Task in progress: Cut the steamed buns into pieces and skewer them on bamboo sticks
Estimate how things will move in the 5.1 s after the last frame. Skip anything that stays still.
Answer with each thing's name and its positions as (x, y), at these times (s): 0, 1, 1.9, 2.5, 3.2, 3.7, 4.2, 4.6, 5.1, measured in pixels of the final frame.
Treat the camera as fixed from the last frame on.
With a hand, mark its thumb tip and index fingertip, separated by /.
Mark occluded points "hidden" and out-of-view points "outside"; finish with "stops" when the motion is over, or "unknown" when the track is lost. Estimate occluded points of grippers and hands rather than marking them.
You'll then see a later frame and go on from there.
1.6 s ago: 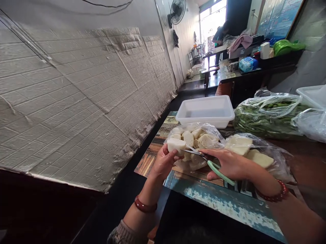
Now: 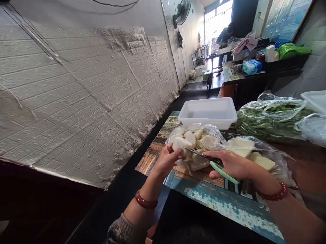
scissors with pale green handles: (210, 161) (206, 161) (207, 159) (208, 157) (209, 157) (208, 156) (209, 157) (211, 155) (212, 151)
partly cut steamed bun: (181, 145) (178, 144) (182, 147) (185, 145) (188, 145) (187, 145) (192, 146) (193, 146) (185, 143)
left hand: (184, 151)/(183, 145) (178, 147)/(182, 144) (183, 148)/(187, 147) (183, 145)/(187, 147) (186, 144)/(189, 147) (185, 144)/(187, 148) (191, 145)/(192, 148) (193, 144)/(194, 148) (184, 144)/(186, 138)
right hand: (208, 176)/(200, 157) (206, 172)/(198, 156) (204, 168)/(197, 159) (207, 170)/(198, 152) (206, 168)/(198, 153) (205, 166)/(199, 155) (207, 167)/(200, 152) (207, 163)/(205, 160) (208, 157)/(205, 155)

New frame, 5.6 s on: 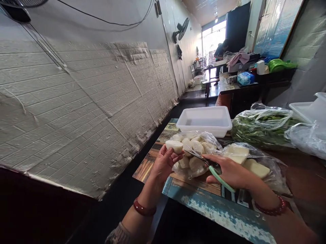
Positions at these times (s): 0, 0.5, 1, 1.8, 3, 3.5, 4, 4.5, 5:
partly cut steamed bun: (174, 146) (181, 147) (182, 148) (182, 150) (180, 150) (181, 150) (185, 152) (187, 153) (187, 154)
left hand: (174, 148)/(174, 144) (182, 153)/(183, 147) (185, 154)/(185, 148) (184, 155)/(185, 152) (182, 154)/(183, 152) (182, 154)/(184, 152) (189, 158)/(189, 156) (185, 154)/(186, 157) (185, 153)/(185, 158)
right hand: (206, 179)/(199, 158) (206, 180)/(199, 163) (206, 182)/(201, 161) (206, 181)/(201, 161) (204, 175)/(199, 168) (206, 179)/(200, 163) (203, 179)/(198, 165) (205, 180)/(199, 162) (203, 176)/(198, 165)

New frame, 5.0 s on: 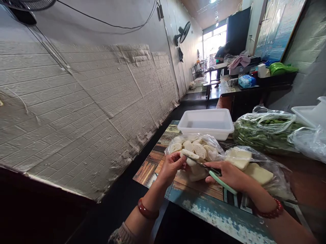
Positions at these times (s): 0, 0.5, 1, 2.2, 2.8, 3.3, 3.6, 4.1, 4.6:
scissors with pale green handles: (209, 170) (209, 171) (209, 171) (222, 159) (227, 143) (230, 138) (224, 133) (229, 135) (228, 141)
partly cut steamed bun: (190, 157) (189, 158) (191, 158) (181, 150) hidden hidden hidden hidden hidden
clear plastic bag of bun slices: (196, 155) (196, 155) (196, 155) (196, 155) (195, 156) (191, 156) (189, 157) (185, 158) (179, 156)
left hand: (187, 156)/(188, 161) (187, 157)/(186, 163) (190, 158)/(190, 164) (182, 149)/(180, 147) (183, 141)/(181, 139) (206, 148)/(209, 148) (208, 139)/(208, 139) (168, 146)/(167, 148) (173, 176)/(172, 163)
right hand: (206, 180)/(200, 168) (208, 181)/(201, 167) (207, 180)/(200, 167) (223, 165)/(208, 156) (219, 149)/(223, 137) (220, 141)/(225, 133) (214, 139)/(219, 127) (219, 141)/(224, 132) (218, 146)/(225, 137)

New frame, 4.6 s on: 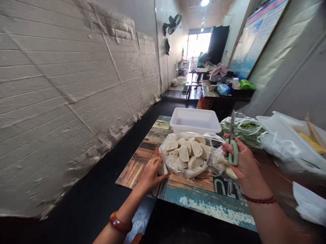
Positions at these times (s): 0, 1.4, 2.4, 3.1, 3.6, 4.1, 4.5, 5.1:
scissors with pale green handles: (232, 140) (228, 131) (224, 112) (208, 120) (209, 130) (226, 166) (195, 191) (206, 151)
clear plastic bag of bun slices: (187, 155) (188, 154) (178, 149) (173, 149) (170, 153) stops
left hand: (167, 175)/(165, 161) (167, 151)/(160, 152) (153, 107)/(159, 108) (144, 125)/(149, 121) (140, 144)/(141, 138) (147, 180)/(152, 172) (168, 179)/(174, 173) (157, 146)/(157, 139)
right hand: (224, 144)/(227, 136) (219, 136)/(221, 128) (214, 117)/(216, 111) (200, 124)/(203, 117) (202, 134)/(205, 125) (221, 166)/(216, 156) (189, 199)/(185, 180) (197, 147)/(196, 142)

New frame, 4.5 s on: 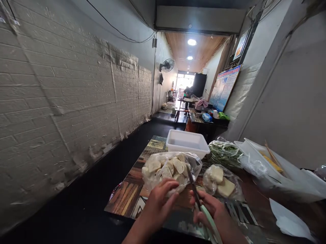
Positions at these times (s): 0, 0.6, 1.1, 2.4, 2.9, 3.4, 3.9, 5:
scissors with pale green handles: (201, 203) (203, 169) (216, 180) (196, 186) (202, 191) (203, 174) (194, 163) (246, 158)
clear plastic bag of bun slices: (170, 171) (168, 174) (171, 171) (174, 173) (181, 175) (179, 174) (174, 174) (180, 170)
left hand: (177, 193)/(181, 188) (157, 164)/(156, 158) (170, 188)/(173, 178) (185, 197)/(184, 201) (177, 174)/(170, 177) (166, 172)/(166, 166) (163, 163)/(165, 160) (211, 184)/(211, 182)
right hand: (198, 210)/(190, 196) (196, 165)/(193, 161) (213, 178)/(207, 173) (194, 189)/(191, 177) (198, 189)/(195, 179) (198, 173)/(195, 162) (191, 166)/(189, 155) (251, 160)/(235, 154)

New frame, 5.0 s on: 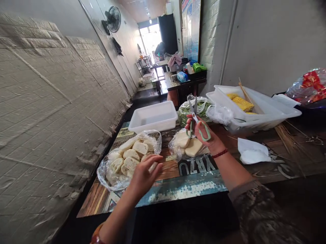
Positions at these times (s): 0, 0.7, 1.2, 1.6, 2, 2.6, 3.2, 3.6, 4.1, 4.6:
scissors with pale green handles: (196, 120) (203, 118) (192, 133) (190, 130) (195, 127) (174, 143) (152, 154) (153, 153) (161, 154) (159, 161)
whole white steamed bun: (182, 140) (182, 140) (180, 131) (180, 131) (171, 129) (127, 172) (113, 181) (118, 171) (116, 176) (122, 173)
left hand: (161, 164)/(164, 160) (175, 141)/(178, 134) (172, 134)/(174, 129) (173, 134)/(176, 130) (166, 133)/(165, 131) (116, 182)/(128, 162) (105, 181)/(114, 167) (113, 165)/(121, 154) (113, 179)/(112, 164) (121, 177)/(120, 163)
right hand: (198, 121)/(187, 118) (201, 120)/(196, 113) (188, 131)/(188, 123) (194, 134)/(189, 127) (196, 128)/(194, 124) (168, 151)/(166, 141) (146, 167)/(141, 155) (147, 166)/(142, 154) (163, 170)/(150, 152) (159, 178)/(149, 158)

